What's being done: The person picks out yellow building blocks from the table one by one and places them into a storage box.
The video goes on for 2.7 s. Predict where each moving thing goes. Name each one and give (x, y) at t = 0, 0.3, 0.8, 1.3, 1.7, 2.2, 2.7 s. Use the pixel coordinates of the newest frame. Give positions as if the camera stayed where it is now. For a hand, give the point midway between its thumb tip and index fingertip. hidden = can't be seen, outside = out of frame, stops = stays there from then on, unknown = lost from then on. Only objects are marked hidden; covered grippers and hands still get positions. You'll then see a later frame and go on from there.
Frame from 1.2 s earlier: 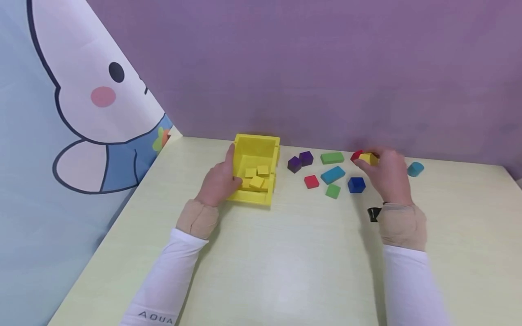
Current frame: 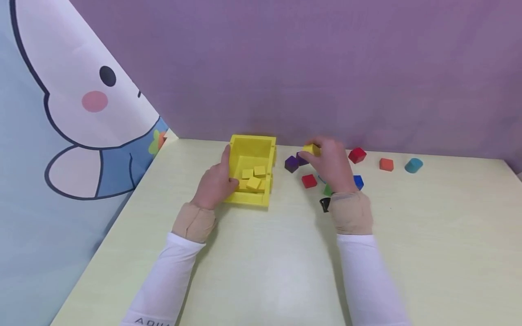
yellow building block: (311, 149) (300, 148) (277, 147) (257, 149) (249, 152) (249, 157) (249, 162)
right hand: (300, 151) (290, 149) (266, 149) (247, 153) (240, 159) (241, 162) (244, 166)

